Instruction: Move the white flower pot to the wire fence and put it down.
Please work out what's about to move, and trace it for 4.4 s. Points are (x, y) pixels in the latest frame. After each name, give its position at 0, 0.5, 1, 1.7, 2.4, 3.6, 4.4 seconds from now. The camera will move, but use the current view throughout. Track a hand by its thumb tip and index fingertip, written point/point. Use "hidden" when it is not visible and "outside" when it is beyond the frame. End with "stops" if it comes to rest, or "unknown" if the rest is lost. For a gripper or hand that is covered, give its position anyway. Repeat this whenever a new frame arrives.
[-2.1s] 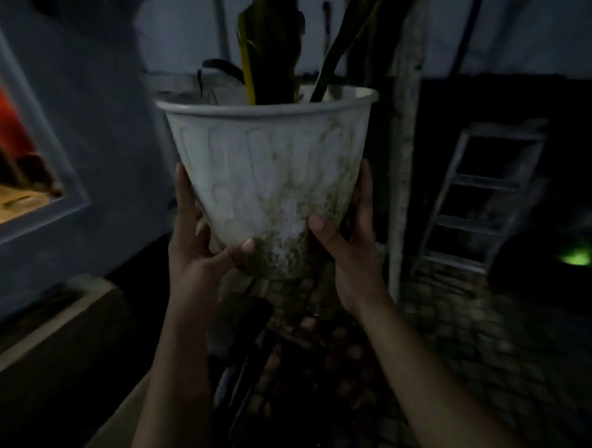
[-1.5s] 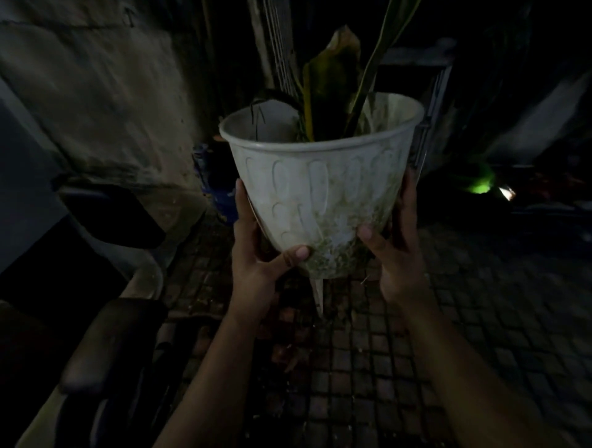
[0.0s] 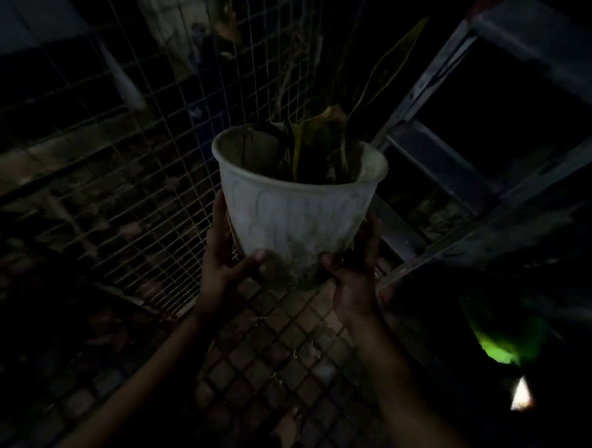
round white pot with snake plant: (298, 205) (282, 250) (278, 263) (282, 258) (281, 264) (284, 259) (287, 255)

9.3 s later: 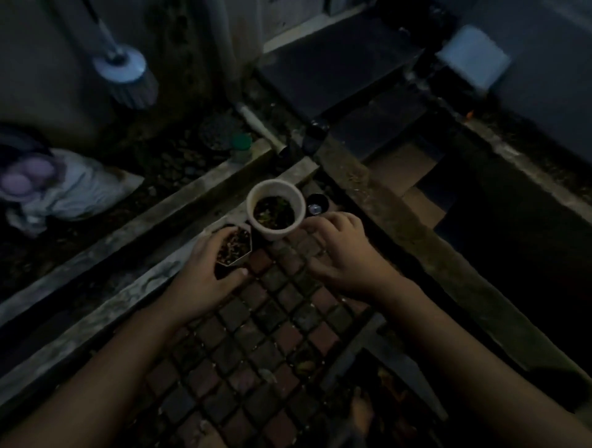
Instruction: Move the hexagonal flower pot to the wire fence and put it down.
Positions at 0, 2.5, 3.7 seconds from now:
hexagonal white flower pot: (233, 248) (232, 261) (236, 260)
left hand: (247, 270)/(238, 229) (256, 282)/(221, 277) (253, 291)/(231, 276)
right hand: (305, 258)/(300, 220) (235, 275)/(241, 276) (254, 285)/(258, 266)

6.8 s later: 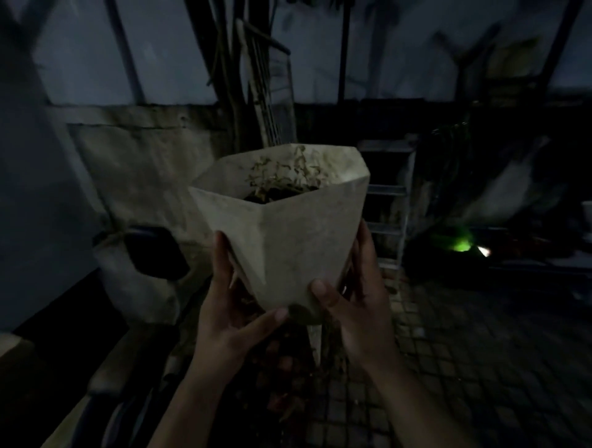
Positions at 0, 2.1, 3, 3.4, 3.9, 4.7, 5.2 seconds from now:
hexagonal white flower pot: (282, 226) hidden (348, 279) (343, 297) (337, 305) (346, 305) (343, 305)

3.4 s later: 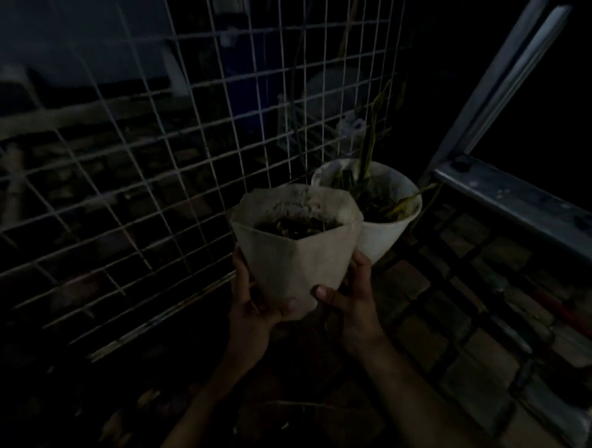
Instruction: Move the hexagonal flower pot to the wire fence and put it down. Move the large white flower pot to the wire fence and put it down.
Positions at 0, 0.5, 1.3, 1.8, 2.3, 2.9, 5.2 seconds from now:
hexagonal white flower pot: (296, 248) (284, 265) (277, 280) (281, 275) (273, 254) (271, 251) hidden
left hand: (300, 303)/(240, 246) (287, 323)/(234, 273) (265, 303)/(232, 243) (234, 288)/(247, 282) (231, 270)/(238, 264) (252, 282)/(247, 253) unknown
right hand: (311, 287)/(338, 247) (302, 308)/(325, 272) (297, 309)/(334, 260) (298, 301)/(286, 300) (295, 283)/(282, 276) (289, 285)/(268, 271) unknown

